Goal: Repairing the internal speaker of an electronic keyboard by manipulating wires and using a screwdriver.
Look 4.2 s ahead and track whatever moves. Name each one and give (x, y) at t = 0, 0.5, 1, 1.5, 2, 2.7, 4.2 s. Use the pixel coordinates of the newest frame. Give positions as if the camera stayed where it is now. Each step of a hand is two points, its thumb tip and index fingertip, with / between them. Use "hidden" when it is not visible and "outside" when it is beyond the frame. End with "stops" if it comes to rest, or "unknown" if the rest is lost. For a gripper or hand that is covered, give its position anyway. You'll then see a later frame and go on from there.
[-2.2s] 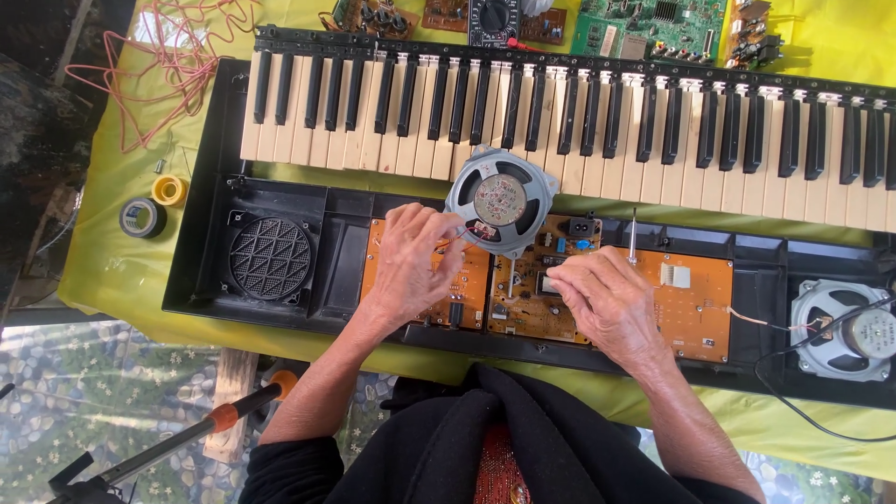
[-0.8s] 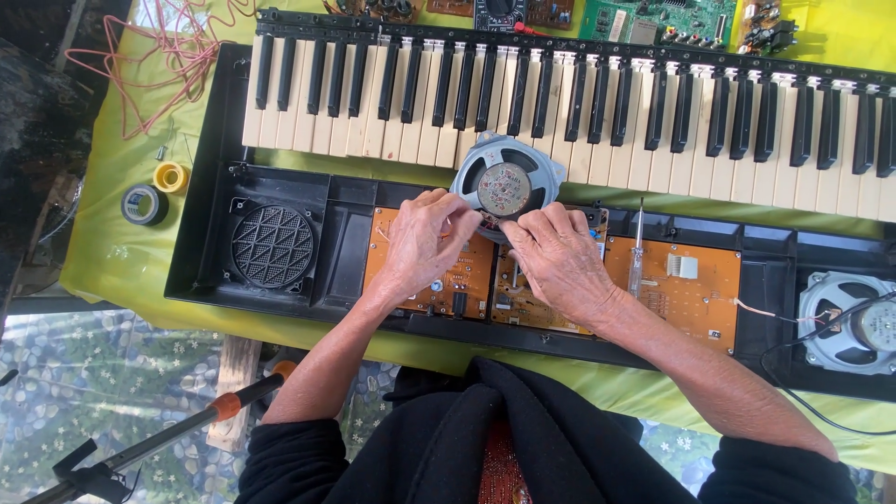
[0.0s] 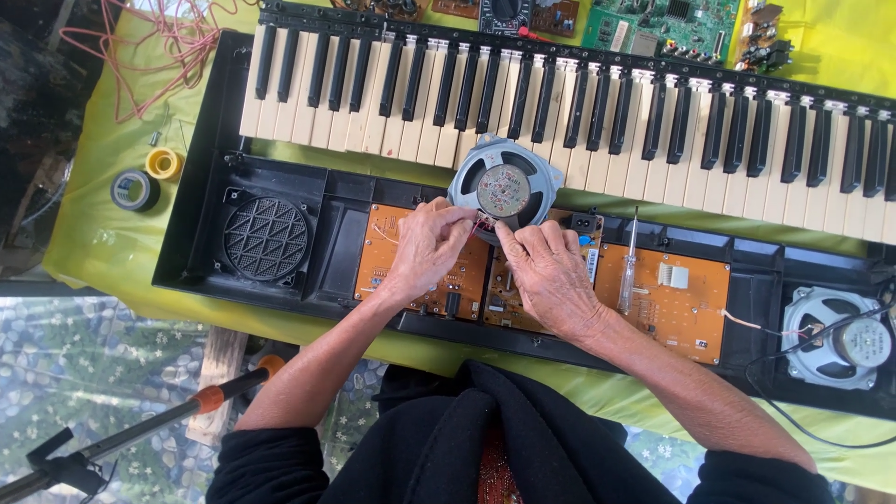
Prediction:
left hand: (466, 224)/(478, 219) (471, 220)/(483, 216) (468, 224)/(479, 225) (463, 229)/(476, 230) (471, 234)/(478, 227) (487, 226)/(484, 227) (480, 222)/(479, 225)
right hand: (509, 259)/(498, 224) (508, 260)/(497, 224) (518, 269)/(505, 237) (624, 322)/(625, 303) (605, 318)/(600, 305) (631, 310)/(631, 296) (642, 305)/(648, 288)

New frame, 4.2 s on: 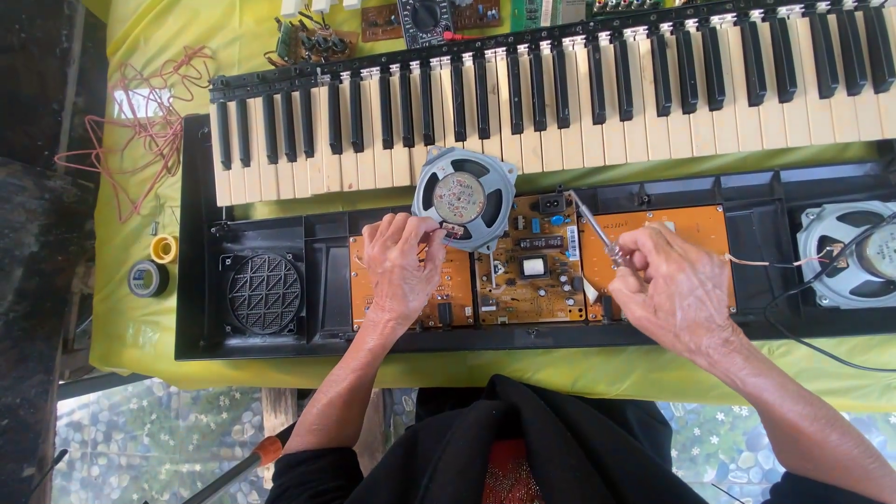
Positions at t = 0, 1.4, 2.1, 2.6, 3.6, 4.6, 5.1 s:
clear-handled screwdriver: (599, 234) (494, 260) (498, 252) (502, 260) (517, 256) (495, 250) (492, 248)
right hand: (623, 270)/(625, 250) (512, 284)/(517, 274) (519, 275)/(525, 267) (524, 279)/(528, 273) (534, 274)/(535, 271) (513, 267)/(514, 260) (508, 262)/(506, 258)

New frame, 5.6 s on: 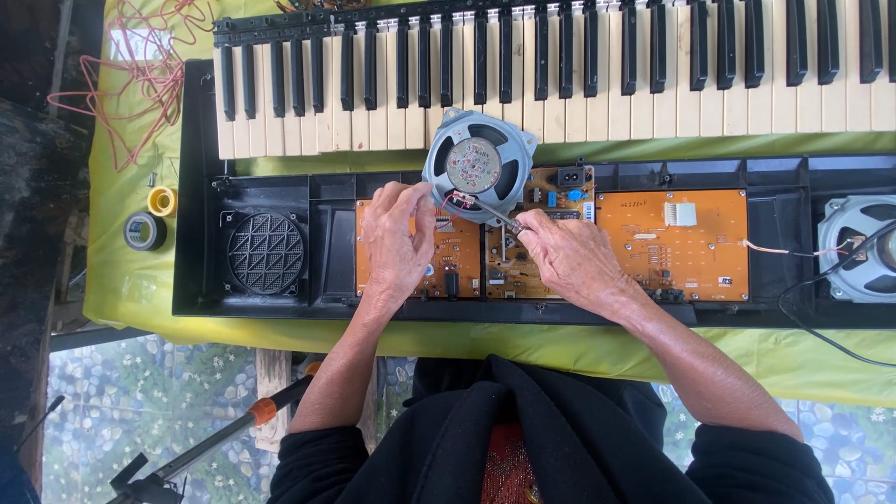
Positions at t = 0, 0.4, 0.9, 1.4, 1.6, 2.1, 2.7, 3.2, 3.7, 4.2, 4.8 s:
round silver speaker: (477, 165) (477, 167) (479, 168) (472, 168) (465, 178) (440, 170) (437, 157) (458, 172) (429, 150) stops
clear-handled screwdriver: (505, 220) (505, 221) (514, 223) (505, 218) (494, 214) (479, 203) (482, 185) (497, 199) (474, 165) (505, 187) (488, 221)
red and black speaker wire: (445, 213) (448, 216) (448, 216) (443, 206) (430, 205) (407, 209) (417, 205) (430, 215) (419, 201) (422, 205) (424, 209)
left hand: (426, 200)/(433, 190) (422, 206)/(422, 179) (425, 214)/(423, 183) (419, 195)/(414, 175) (416, 203)/(418, 177) (393, 207)/(393, 182) (402, 196)/(397, 177) (410, 190)/(414, 186) (388, 180)/(397, 180) (398, 186)/(397, 175) (403, 203)/(383, 190)
right hand: (524, 235)/(520, 233) (524, 234)/(519, 232) (539, 225)/(529, 238) (524, 225)/(526, 242) (516, 221)/(520, 239) (492, 199)/(495, 218) (492, 184)/(492, 194) (509, 192)/(504, 201) (480, 165)/(482, 165) (528, 191)/(524, 187) (508, 243)/(498, 234)

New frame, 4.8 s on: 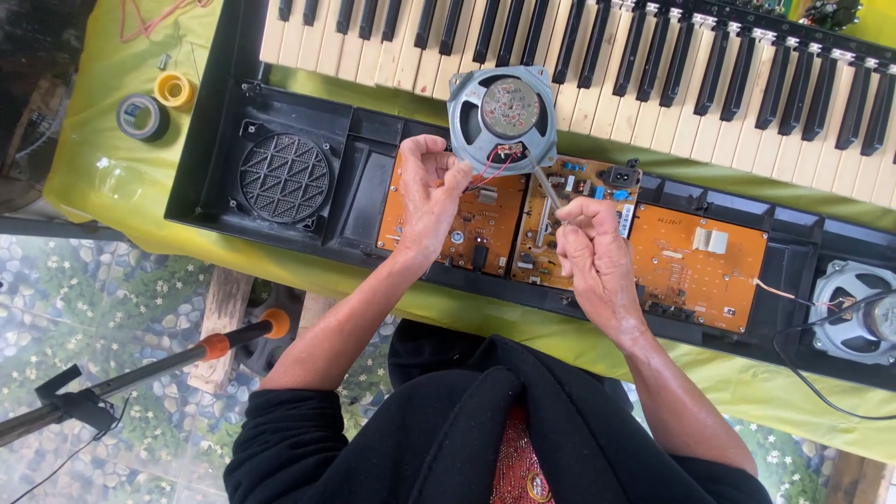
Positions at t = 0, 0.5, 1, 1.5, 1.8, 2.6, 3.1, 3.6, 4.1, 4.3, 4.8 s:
clear-handled screwdriver: (554, 202) (540, 221) (513, 218) (498, 199) (503, 196) (539, 185) (549, 181) (551, 173) (551, 169) (546, 171) (535, 179)
red and black speaker wire: (483, 174) (489, 163) (482, 163) (488, 166) (487, 167) (484, 156) (485, 154) hidden hidden hidden hidden
left hand: (465, 162)/(444, 143) (484, 166)/(478, 170) (486, 167)/(480, 167) (491, 167)/(485, 166) (490, 170)/(486, 170) (472, 158)/(470, 170) (473, 151)/(468, 153) (480, 174)/(488, 175) (475, 151)/(482, 155) (470, 158)/(473, 155) (474, 166)/(469, 165)
right hand: (570, 229)/(560, 217) (521, 257)/(525, 227) (497, 241)/(499, 217) (483, 227)/(487, 213) (489, 225)/(494, 204) (558, 204)/(543, 188) (580, 173)/(555, 172) (575, 170)/(563, 167) (576, 166)/(562, 161) (571, 166)/(557, 162) (562, 179)/(548, 173)

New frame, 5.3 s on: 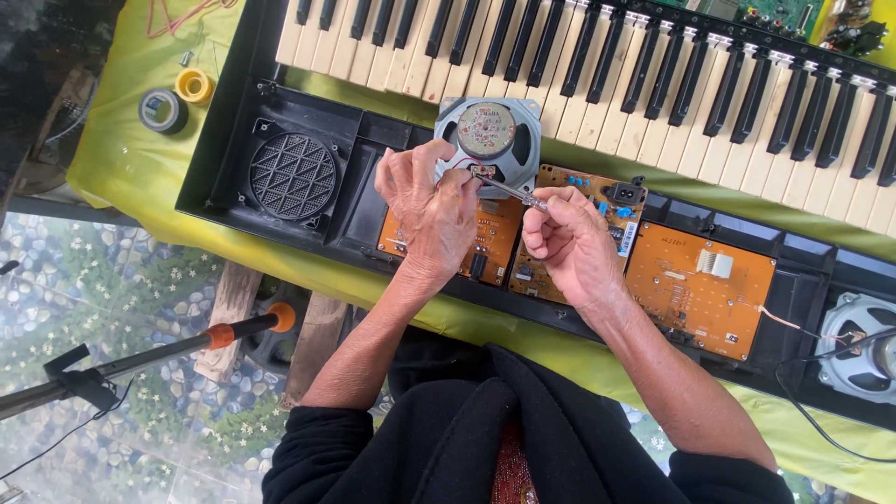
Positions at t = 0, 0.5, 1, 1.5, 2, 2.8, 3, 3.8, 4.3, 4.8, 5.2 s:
round silver speaker: (487, 146) (475, 152) (469, 151) (468, 150) (466, 144) (439, 144) (457, 149) (425, 108) (434, 77) stops
clear-handled screwdriver: (526, 199) (529, 206) (550, 209) (530, 130) (578, 94) (580, 130) (603, 128) (552, 47) (536, 16) (558, 74) (554, 106)
red and black speaker wire: hidden hidden hidden hidden hidden (412, 186) (410, 187) (424, 156) (449, 127) (444, 123) (447, 131)
left hand: (470, 175)/(462, 185) (465, 186)/(455, 195) (458, 189)/(452, 195) (454, 188)/(450, 193) (453, 184)/(448, 195) (415, 193)/(416, 203) (405, 194)/(412, 201) (420, 159)/(413, 171) (440, 128)/(431, 137) (442, 126)/(436, 132) (439, 127)/(440, 135)
right hand: (551, 202)/(539, 196) (544, 209)/(536, 195) (564, 211)/(559, 205) (498, 149)/(503, 106) (466, 172)/(475, 113) (435, 168)/(474, 107) (462, 168)/(484, 101) (445, 148)/(428, 64) (467, 108)/(423, 42) (458, 120)/(450, 90) (461, 137)/(465, 125)

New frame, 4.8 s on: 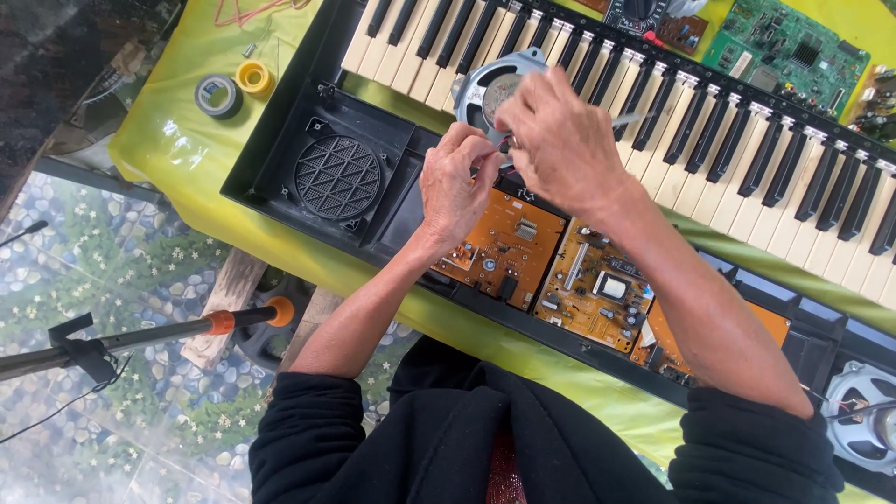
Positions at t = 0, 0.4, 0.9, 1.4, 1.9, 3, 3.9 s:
round silver speaker: (504, 98) (504, 98) (504, 98) (504, 98) (504, 98) (504, 98) (507, 123)
clear-handled screwdriver: (619, 122) (606, 150) (598, 181) (587, 186) (573, 184) (535, 180) (578, 166)
red and black speaker wire: (501, 151) (502, 158) (517, 167) (515, 162) (508, 161) (503, 171) (512, 174)
left hand: (500, 154)/(494, 158) (500, 154)/(499, 162) (498, 154)/(495, 158) (501, 155)/(498, 159) (497, 157)/(497, 165) (484, 166)/(480, 174) (483, 195)/(491, 192)
right hand: (514, 150)/(513, 121) (509, 165)/(517, 155) (543, 163)/(543, 165) (532, 172)/(535, 175) (521, 168)/(525, 170) (521, 159)/(523, 169) (532, 140)/(540, 151)

